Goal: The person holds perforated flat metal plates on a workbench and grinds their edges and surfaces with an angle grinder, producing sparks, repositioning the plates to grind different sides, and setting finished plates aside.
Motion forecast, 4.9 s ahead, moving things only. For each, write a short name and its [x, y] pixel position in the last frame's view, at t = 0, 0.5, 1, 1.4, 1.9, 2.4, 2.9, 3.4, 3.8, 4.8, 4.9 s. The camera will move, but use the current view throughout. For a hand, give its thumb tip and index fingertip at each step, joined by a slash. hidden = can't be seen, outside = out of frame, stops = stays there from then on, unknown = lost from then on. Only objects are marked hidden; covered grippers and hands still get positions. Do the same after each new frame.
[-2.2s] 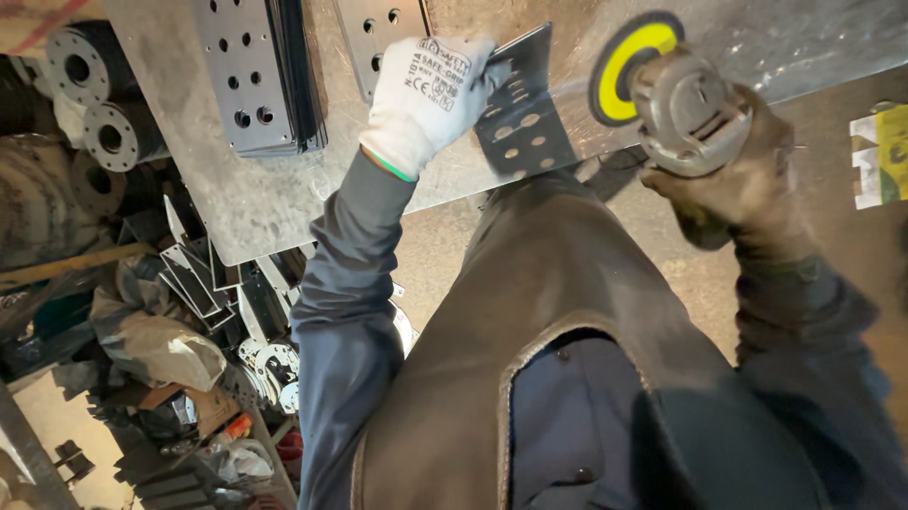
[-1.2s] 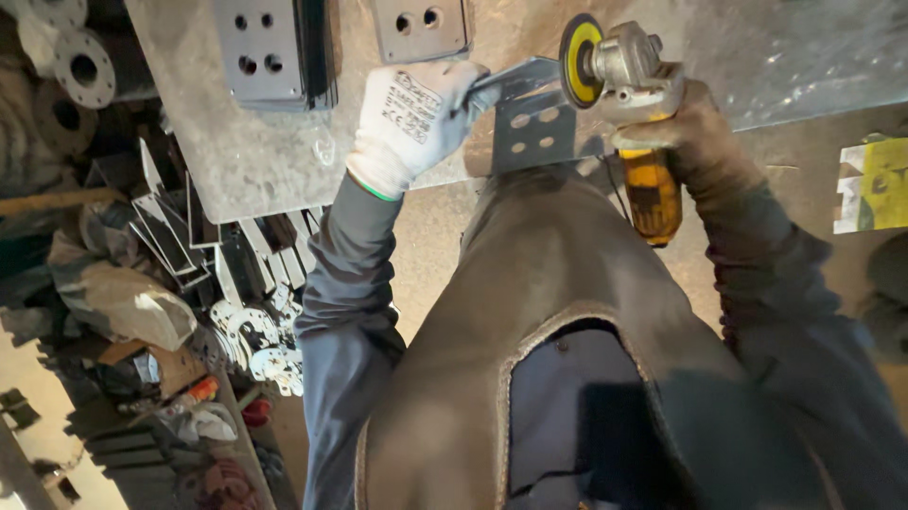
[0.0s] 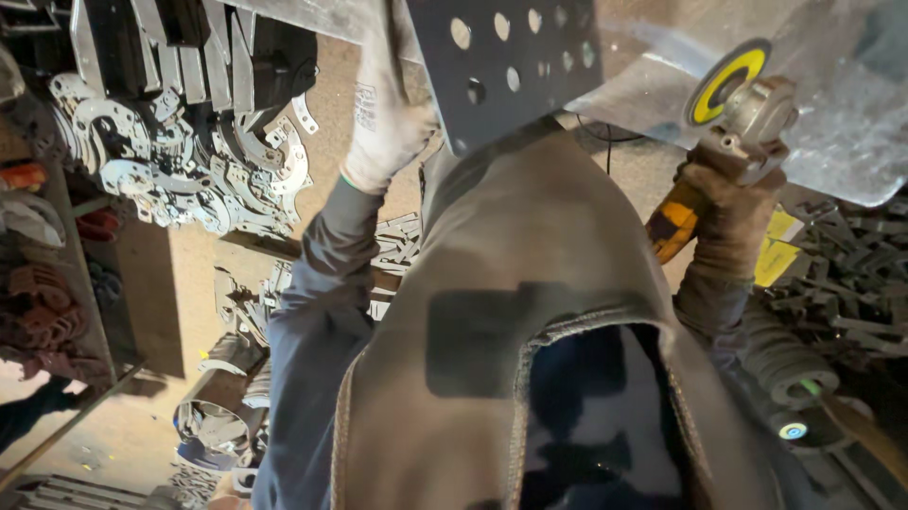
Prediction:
yellow angle grinder: [728, 139] [723, 124] [635, 74] [585, 75] [711, 81] [728, 153] [712, 159] [708, 150] [713, 134] [702, 114] [709, 109]
perforated metal plate: [508, 57] [539, 33] [561, 47] outside [578, 26] [526, 80] [519, 78] [514, 56] outside outside outside
left hand: [458, 83]/outside [439, 89]/[432, 60] [494, 108]/[502, 70] [497, 117]/[498, 74] [475, 69]/[471, 63] [395, 73]/[424, 80] [414, 86]/[424, 82] [435, 74]/[442, 72] outside outside outside
right hand: [692, 169]/[730, 132] [690, 157]/[707, 127] [591, 138]/[664, 36] [562, 136]/[610, 35] [658, 132]/[697, 80] [678, 179]/[726, 148] [662, 184]/[728, 153] [660, 181]/[698, 149] [663, 160]/[702, 136] [644, 134]/[678, 121] [647, 125]/[656, 126]

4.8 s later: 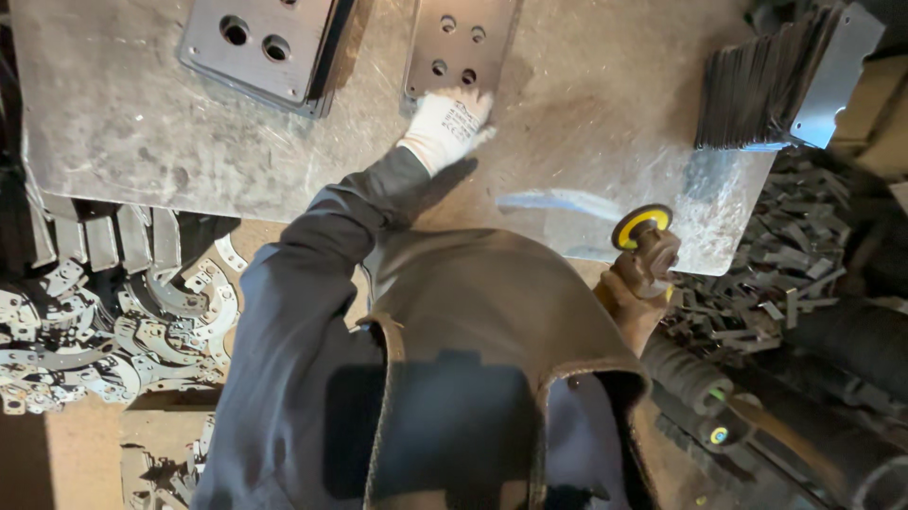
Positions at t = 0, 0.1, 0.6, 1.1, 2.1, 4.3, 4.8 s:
yellow angle grinder: [644, 261] [649, 258] [698, 207] [663, 203] [651, 239] [610, 241] [587, 247]
perforated metal plate: [463, 31] [466, 63] stops
left hand: [496, 139]/[484, 102] [526, 165]/[517, 127] [651, 300]/[637, 272] [628, 288]/[638, 257] [634, 306]/[641, 262] unknown
right hand: [608, 275]/[629, 265] [609, 270]/[615, 269] [672, 222]/[675, 195] [613, 240]/[670, 201] [606, 289]/[628, 259] [569, 255]/[590, 238] [551, 258]/[566, 250]

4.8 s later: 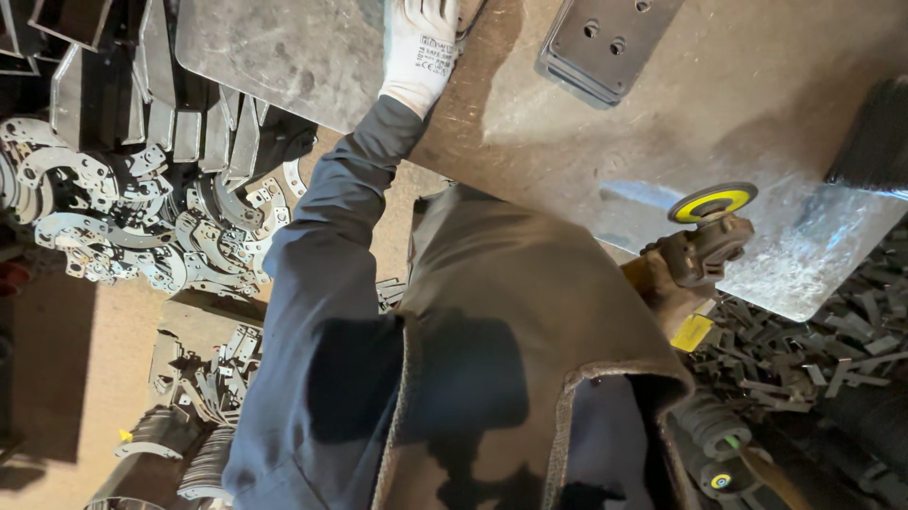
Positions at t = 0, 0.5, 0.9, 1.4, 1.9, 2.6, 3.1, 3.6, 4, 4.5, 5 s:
yellow angle grinder: [695, 251] [698, 250] [702, 260] [731, 290] [726, 308] [738, 287] [719, 296] [712, 296] [706, 292] [724, 304] [724, 317]
perforated metal plate: hidden hidden [450, 57] [541, 139] [577, 195] [671, 221] [730, 246] [667, 231] [685, 235] [699, 241] [717, 250]
right hand: [650, 253]/[669, 250] [650, 252]/[672, 246] [657, 265]/[683, 254] [694, 293]/[721, 280] [695, 307]/[715, 295] [698, 317]/[750, 258] [673, 332]/[732, 272] [668, 321]/[715, 273] [668, 310]/[705, 282] [694, 306]/[715, 289] [723, 300]/[725, 295]

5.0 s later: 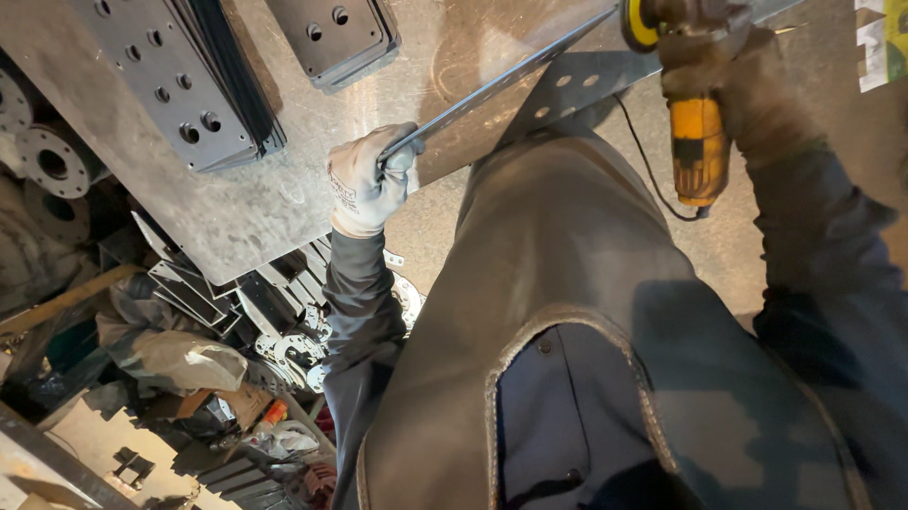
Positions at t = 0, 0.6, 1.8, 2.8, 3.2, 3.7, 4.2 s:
yellow angle grinder: [692, 78] [706, 82] [587, 119] [696, 95] [704, 101] [675, 117] [639, 138]
perforated metal plate: [508, 76] [502, 80] [479, 125] [513, 95] [469, 103] [434, 115] [447, 126]
left hand: [412, 153]/[407, 129] [401, 152]/[397, 132] [434, 148]/[438, 125] [408, 147]/[407, 134] [358, 169]/[349, 163] [496, 110]/[477, 104] [499, 128]/[490, 118]
right hand: [669, 64]/[670, 55] [694, 83]/[690, 40] [579, 191]/[561, 103] [683, 95]/[676, 75] [684, 120]/[689, 77] [655, 155]/[655, 112] [629, 178]/[621, 148]

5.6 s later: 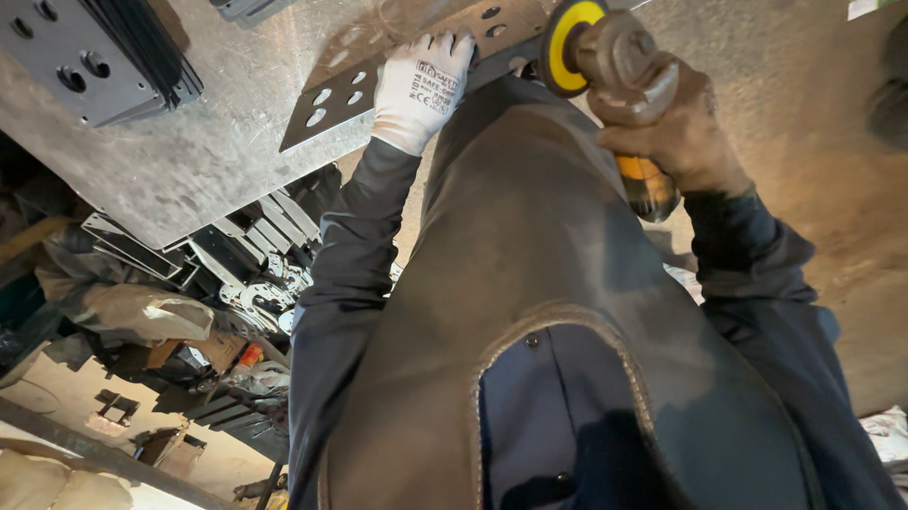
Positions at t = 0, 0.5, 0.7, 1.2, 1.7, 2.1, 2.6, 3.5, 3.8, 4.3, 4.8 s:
yellow angle grinder: [624, 82] [643, 95] [656, 99] [618, 101] [648, 91] [678, 91] [651, 55] [665, 41] [677, 48] [687, 49] [689, 39]
perforated metal plate: [418, 64] [424, 73] [425, 96] [427, 101] [427, 100] [394, 62] outside outside [484, 12] [453, 4] outside
left hand: [458, 67]/[459, 41] [464, 88]/[474, 41] [488, 97]/[496, 52] [497, 94]/[506, 48] [498, 95]/[506, 49] [498, 50]/[492, 37] [501, 8]/outside [491, 14]/outside [428, 14]/outside [381, 27]/outside outside
right hand: [600, 137]/[619, 67] [616, 149]/[619, 108] [625, 140]/[644, 87] [607, 144]/[606, 109] [625, 131]/[637, 97] [640, 131]/[661, 87] [600, 120]/[667, 32] [629, 88]/[642, 11] [637, 100]/[657, 22] [646, 93]/[664, 29] [636, 104]/[672, 31]

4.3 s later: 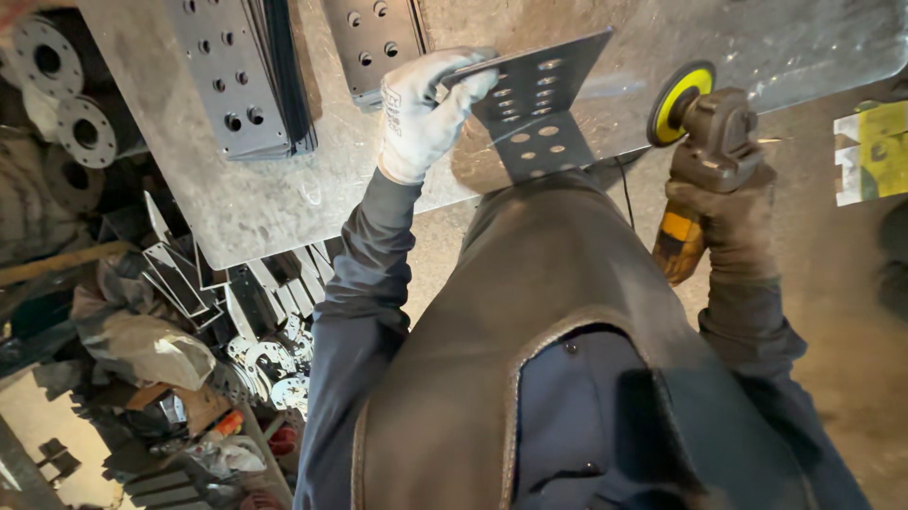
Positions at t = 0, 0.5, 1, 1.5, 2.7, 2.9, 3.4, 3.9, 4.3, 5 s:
yellow angle grinder: [705, 156] [707, 144] [634, 92] [600, 96] [622, 122] [598, 113] [499, 136] [539, 126] [584, 120] [613, 126]
perforated metal plate: [536, 82] [527, 75] [501, 96] [483, 108] [432, 138] [436, 140] [405, 160] [441, 143] [454, 137] [445, 138]
left hand: [484, 86]/[476, 58] [515, 44]/[501, 27] [472, 96]/[471, 81] [460, 112]/[456, 93] [351, 185]/[345, 171] [371, 176]/[365, 163] [394, 173]/[393, 147] [390, 177]/[383, 160] [376, 178]/[366, 168] [357, 188]/[352, 182]
right hand: [672, 186]/[687, 140] [664, 188]/[694, 140] [600, 160]/[654, 39] [584, 160]/[580, 95] [612, 145]/[610, 109] [578, 161]/[580, 118] [516, 205]/[490, 105] [538, 188]/[529, 127] [574, 163]/[577, 128] [599, 134]/[599, 128]

